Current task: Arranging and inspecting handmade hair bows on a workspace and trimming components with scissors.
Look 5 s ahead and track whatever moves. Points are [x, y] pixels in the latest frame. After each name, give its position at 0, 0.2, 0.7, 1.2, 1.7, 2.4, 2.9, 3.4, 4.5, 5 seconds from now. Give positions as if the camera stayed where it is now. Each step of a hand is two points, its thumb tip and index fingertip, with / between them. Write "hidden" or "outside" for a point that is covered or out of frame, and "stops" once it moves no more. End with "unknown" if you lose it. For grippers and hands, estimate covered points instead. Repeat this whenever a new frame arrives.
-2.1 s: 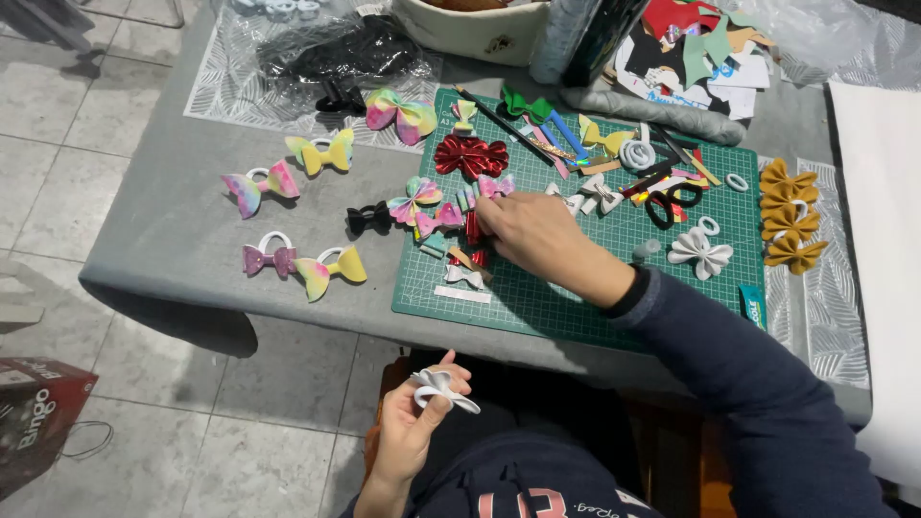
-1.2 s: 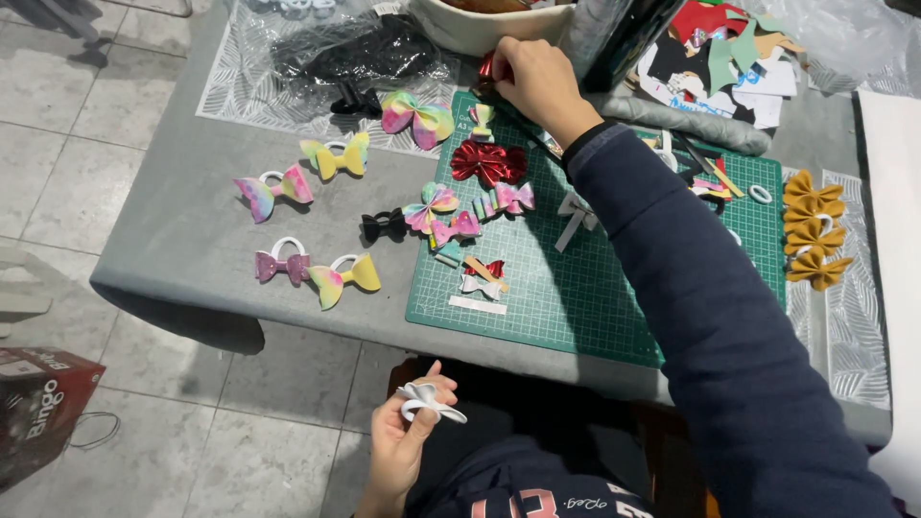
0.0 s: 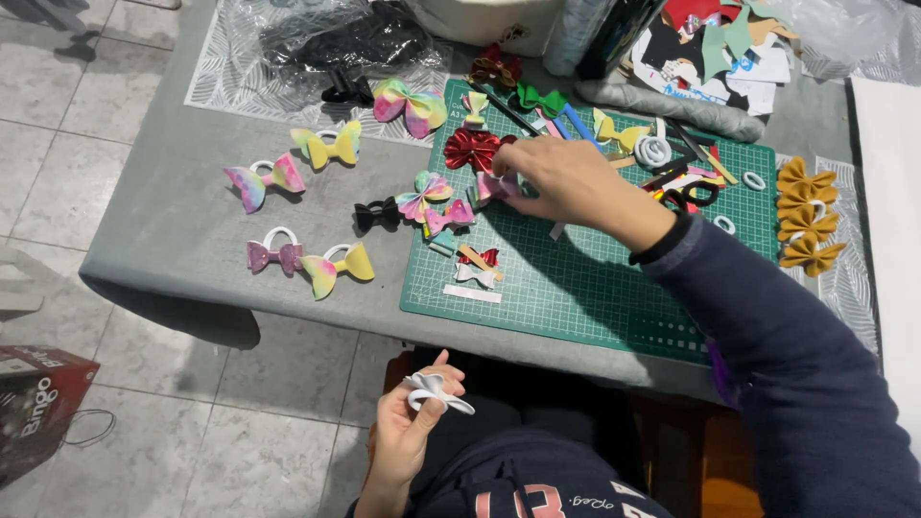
white pleated bow with hair tie: [433, 391] [431, 393] [426, 392] [424, 390] [416, 390] [405, 388] [409, 389] [407, 396] stops
pale pink tie-dye bow: [494, 187] [491, 189] [504, 186] [553, 94] [473, 61] [436, 76] [448, 82] stops
pastel rainbow pleated bow: [424, 196] [424, 196] [424, 196] [424, 196] [424, 196] [424, 196] [424, 196] [411, 192] [421, 157] [421, 157]
bright pink tie-dye bow: [449, 216] [449, 216] [449, 216] [449, 216] [449, 216] [449, 216] [449, 216] [449, 216] [444, 208] [442, 193]
left hand: [442, 400]/[451, 391] [441, 400]/[450, 392] [435, 399]/[445, 392] [433, 395]/[443, 388] [423, 395]/[436, 388] [412, 394]/[424, 387] [417, 396]/[427, 389] [417, 403]/[428, 393] [414, 405]/[427, 397] [413, 411]/[425, 398]
right hand: [505, 196]/[504, 173] [497, 206]/[490, 179] [509, 200]/[501, 163] [547, 113]/[555, 74] [473, 77]/[474, 41] [443, 80]/[432, 46] [420, 176]/[403, 149] [426, 201]/[401, 165] [446, 220]/[438, 199] [454, 200]/[437, 177]

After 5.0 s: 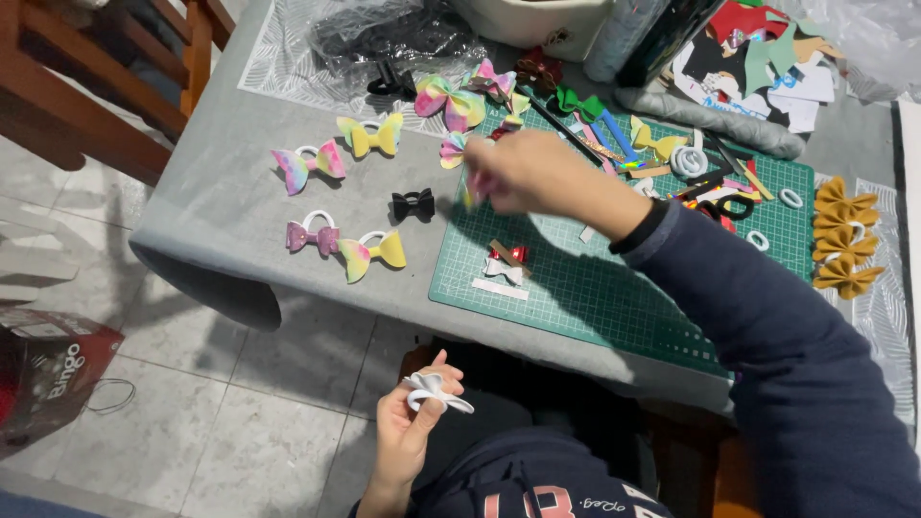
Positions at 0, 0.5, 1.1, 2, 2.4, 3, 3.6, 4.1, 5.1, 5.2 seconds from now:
white pleated bow with hair tie: [432, 390] [430, 389] [446, 386] stops
small metallic red bow: [508, 255] [508, 255] [500, 250] hidden hidden [507, 244] [507, 244] [486, 237] stops
red strip with tan backing: [508, 258] [508, 258] [497, 244] hidden hidden [513, 202] [501, 221] [494, 218] hidden hidden
left hand: [440, 400]/[451, 388] [439, 396]/[450, 387] [454, 394]/[466, 385] [458, 394]/[468, 385] [459, 394]/[469, 385] [458, 394]/[467, 387] stops
right hand: [492, 194]/[477, 171] [489, 192]/[482, 158] [504, 252]/[514, 236] [496, 250]/[509, 237] [498, 248]/[495, 234] [523, 211]/[522, 197] [541, 239]/[526, 229] [509, 249]/[500, 238] [490, 246]/[489, 230] [498, 244]/[495, 227]

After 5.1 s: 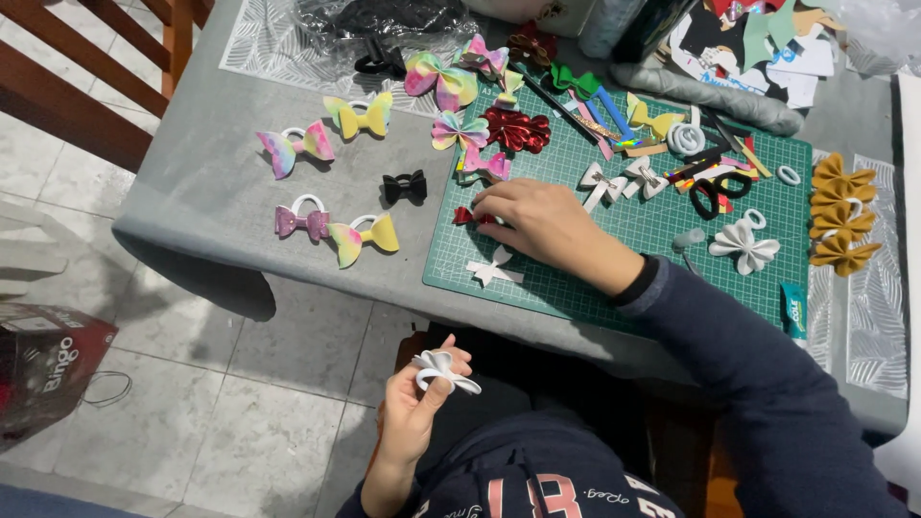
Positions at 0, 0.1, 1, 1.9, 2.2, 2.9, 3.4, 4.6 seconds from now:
white pleated bow with hair tie: [442, 370] [441, 370] [471, 361] [457, 366] [457, 367] [457, 367] [476, 358] [501, 245]
small metallic red bow: [471, 217] [476, 219] hidden hidden hidden hidden [591, 283] [591, 283]
small white bow: [492, 266] [492, 266] [492, 266] [492, 266] [503, 271] [500, 274] [554, 251] [573, 248]
white strip: [495, 272] [495, 272] [495, 272] [495, 272] [487, 279] hidden hidden [548, 252]
left hand: [448, 380]/[460, 371] [448, 378]/[459, 371] [476, 369]/[488, 362] [462, 376]/[471, 368] [461, 377]/[472, 367] [462, 377]/[473, 368] [479, 367]/[491, 360] [512, 251]/[514, 242]
right hand: [482, 232]/[481, 215] [491, 229]/[487, 212] [587, 282]/[587, 266] [515, 274]/[516, 252] [512, 286]/[515, 259] [529, 290]/[516, 275] [585, 263]/[569, 253] [622, 314]/[634, 318]

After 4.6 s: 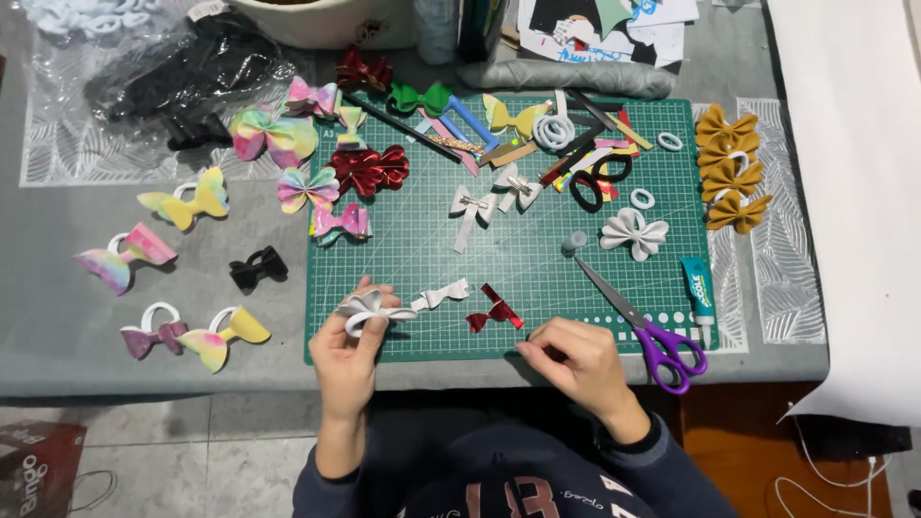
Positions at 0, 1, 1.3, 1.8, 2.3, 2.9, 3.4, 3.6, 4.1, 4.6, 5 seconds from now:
white pleated bow with hair tie: [371, 311] [370, 319] [374, 357] [337, 415] [310, 435] [303, 447] [294, 452] [271, 425] [211, 344] [123, 375] [248, 416]
small metallic red bow: [486, 317] [486, 317] [462, 319] [419, 324] [371, 329] [372, 344] [370, 351] [337, 326] [220, 287] [210, 290] [201, 310]
red strip with tan backing: [502, 305] [502, 305] [467, 312] [402, 324] [382, 326] [351, 329] stops
small white bow: [446, 292] [446, 292] [446, 292] [339, 310] [324, 271] [333, 278] stops
white strip: [422, 304] [422, 304] [422, 304] [320, 319] [310, 274] [307, 282] stops
left hand: [383, 316]/[388, 301] [380, 318]/[387, 308] [386, 354]/[389, 345] [346, 412]/[352, 401] [319, 434]/[326, 419] [311, 446]/[319, 431] [305, 450]/[311, 434] [278, 426]/[278, 404] [215, 356]/[195, 307] [129, 381]/[129, 346] [250, 423]/[258, 396]
right hand: [521, 347]/[534, 347] [518, 344]/[532, 342] [474, 395]/[470, 311] [362, 409]/[348, 315] [345, 339]/[341, 281] [371, 356]/[375, 332] [393, 361]/[376, 341] [360, 339]/[334, 313] [231, 309]/[219, 284] [242, 284]/[216, 272] [389, 299]/[388, 272]

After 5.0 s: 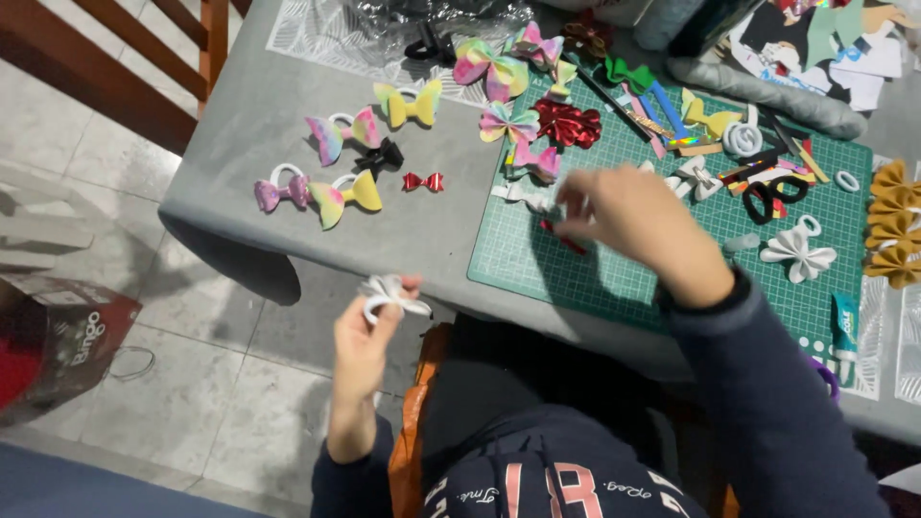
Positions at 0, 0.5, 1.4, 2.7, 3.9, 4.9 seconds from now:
white pleated bow with hair tie: [391, 298] [422, 328] [424, 334] [418, 331] [426, 333] [436, 332]
pastel rainbow pleated bow: [508, 124] [508, 124] [508, 124] [489, 129] [468, 119] [468, 119]
red strip with tan backing: [561, 236] [514, 216] [420, 222] stops
small white bow: [528, 196] [528, 196] [409, 204] [412, 212] stops
white strip: [501, 191] [501, 191] [385, 199] [385, 207] stops
large pleated metallic red bow: [567, 124] [567, 124] [567, 124] hidden [556, 117] [554, 204]
left hand: [394, 304]/[403, 285] [426, 333]/[433, 310] [428, 335]/[435, 315] [424, 334]/[431, 324] [432, 337]/[439, 325] [442, 336]/[449, 323]
right hand: [561, 229]/[567, 204] [531, 224]/[535, 202] [436, 213]/[428, 190] [494, 136]/[501, 108] [558, 146]/[575, 111] [568, 223]/[561, 186]

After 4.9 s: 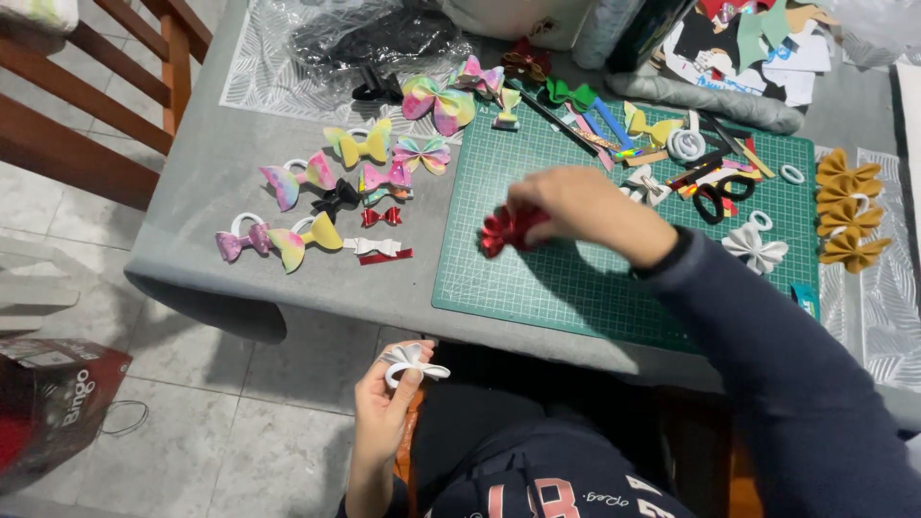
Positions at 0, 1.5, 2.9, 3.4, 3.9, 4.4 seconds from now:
white pleated bow with hair tie: [412, 364] [440, 378] [443, 382] [451, 377] [444, 382] [440, 380]
layered metallic red bow: [525, 62] [525, 62] [525, 62] [518, 67] [407, 154] [394, 213]
pale pink tie-dye bow: [481, 76] [481, 76] [418, 111] [424, 126] stops
large pleated metallic red bow: [511, 229] [575, 283] stops
small yellow-green bow: [508, 108] [419, 191] [430, 192] stops
left hand: [417, 368]/[424, 353] [444, 384]/[456, 361] [448, 387]/[457, 367] [457, 385]/[465, 367] [449, 388]/[457, 366] [445, 387]/[454, 373]
right hand: [529, 245]/[519, 210] [427, 210]/[427, 191] [404, 133]/[423, 106] [520, 74]/[539, 51] [417, 180]/[416, 153] [422, 240]/[420, 192]

